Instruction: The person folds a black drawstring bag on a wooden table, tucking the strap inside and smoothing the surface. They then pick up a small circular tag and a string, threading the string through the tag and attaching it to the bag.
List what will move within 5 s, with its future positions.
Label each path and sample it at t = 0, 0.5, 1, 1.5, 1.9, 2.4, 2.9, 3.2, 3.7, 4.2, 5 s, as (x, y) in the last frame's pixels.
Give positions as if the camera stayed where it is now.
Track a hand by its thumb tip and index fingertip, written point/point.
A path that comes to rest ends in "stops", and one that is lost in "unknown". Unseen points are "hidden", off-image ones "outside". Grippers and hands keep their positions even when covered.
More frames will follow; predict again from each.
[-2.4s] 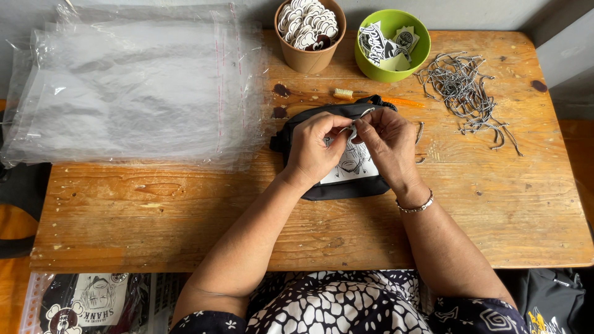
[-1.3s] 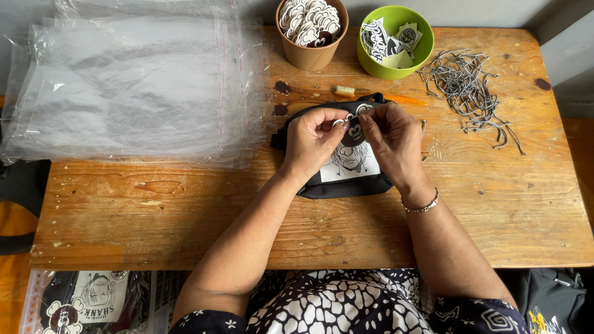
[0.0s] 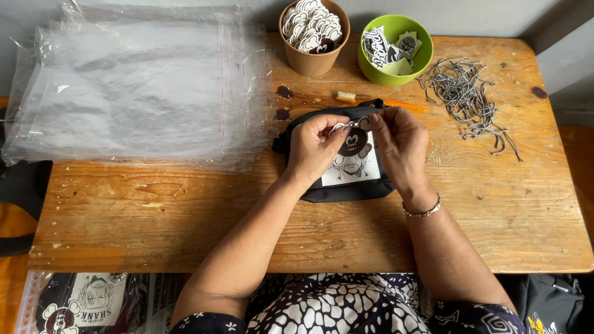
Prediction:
left hand: (346, 129)/(347, 119) (348, 131)/(350, 120) (350, 135)/(353, 120) (351, 131)/(352, 117) (352, 130)/(352, 119) (356, 126)/(356, 119) (352, 127)/(353, 118) (350, 127)/(352, 117) (349, 126)/(353, 116) (352, 129)/(362, 118) (357, 137)/(357, 104)
right hand: (376, 116)/(373, 124) (359, 124)/(360, 128) (358, 124)/(361, 125) (368, 120)/(365, 124) (366, 125)/(364, 123) (370, 121)/(370, 120) (364, 127)/(364, 122) (362, 125)/(361, 125) (360, 126)/(363, 128) (363, 125)/(366, 128) (360, 125)/(363, 124)

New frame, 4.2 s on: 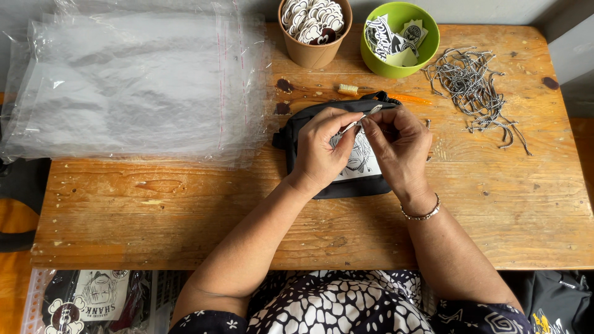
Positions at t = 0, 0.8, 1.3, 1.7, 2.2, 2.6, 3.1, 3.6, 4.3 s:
skull-and-crossbones tag: (354, 126) (356, 132) (358, 147) (357, 155) (352, 159) (354, 160) (358, 159) (357, 160) (377, 176)
short metal chain string: (360, 121) (361, 121) (361, 125) (344, 131) (349, 137) (352, 136) (354, 131) (352, 133) (369, 149)
left hand: (354, 124)/(364, 112) (360, 132)/(359, 98) (360, 126)/(362, 123) (337, 114)/(338, 119) (346, 126)/(344, 123) (344, 133)/(348, 126) (349, 123)/(348, 123) (352, 117)/(348, 118) (342, 143)/(340, 124)
right hand: (365, 119)/(368, 123) (363, 119)/(366, 118) (362, 127)/(367, 122) (351, 141)/(352, 138) (363, 135)/(354, 134) (360, 136)/(358, 129) (360, 126)/(358, 128) (354, 127)/(352, 128) (371, 143)/(369, 146)

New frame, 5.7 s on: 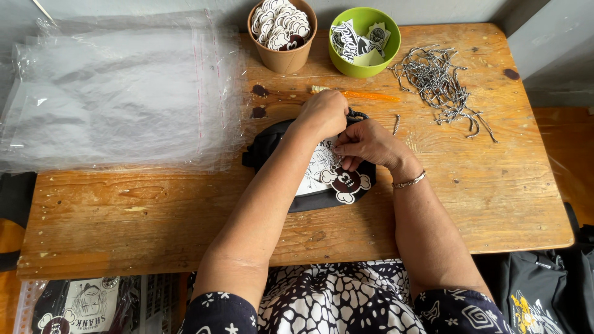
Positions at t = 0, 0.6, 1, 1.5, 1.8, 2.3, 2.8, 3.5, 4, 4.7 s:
left hand: (343, 113)/(342, 118) (348, 117)/(341, 121) (345, 121)/(346, 122) (344, 120)/(349, 119) (347, 118)/(350, 114) (346, 114)/(340, 120) (357, 113)/(352, 117) (354, 107)/(349, 119) (347, 106)/(349, 110) (345, 114)/(342, 107)

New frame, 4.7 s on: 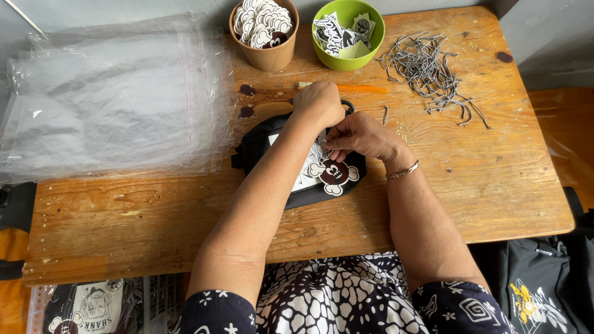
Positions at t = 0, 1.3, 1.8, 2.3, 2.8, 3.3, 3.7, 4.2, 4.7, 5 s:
skull-and-crossbones tag: (334, 173) (334, 153) (339, 147) stops
short metal chain string: (327, 150) (333, 125) (336, 121) stops
black bag with white printed patch: (303, 157) (311, 159) stops
left hand: (332, 108)/(329, 101) (327, 106)/(326, 106) (330, 111)/(331, 113) stops
right hand: (326, 150)/(325, 146) (337, 120)/(333, 120) (341, 114)/(339, 112) (341, 111)/(341, 110) (340, 112)/(339, 110) (339, 112)/(339, 109) (339, 113)/(337, 109) (341, 109)/(340, 109) stops

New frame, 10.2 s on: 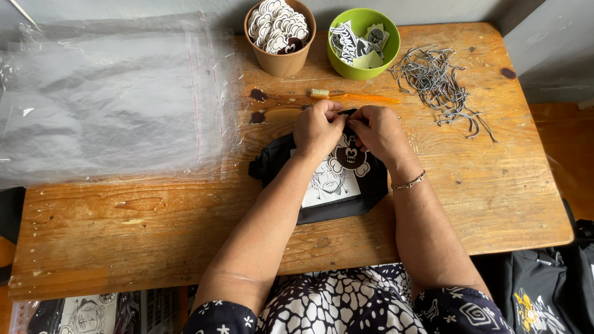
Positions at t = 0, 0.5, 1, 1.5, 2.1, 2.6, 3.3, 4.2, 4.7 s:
right hand: (353, 123)/(350, 125) (353, 119)/(349, 118) (350, 114)/(349, 115) (350, 118)/(347, 117) (353, 119)/(348, 117) (353, 120)/(350, 118) (352, 119)/(348, 117) stops

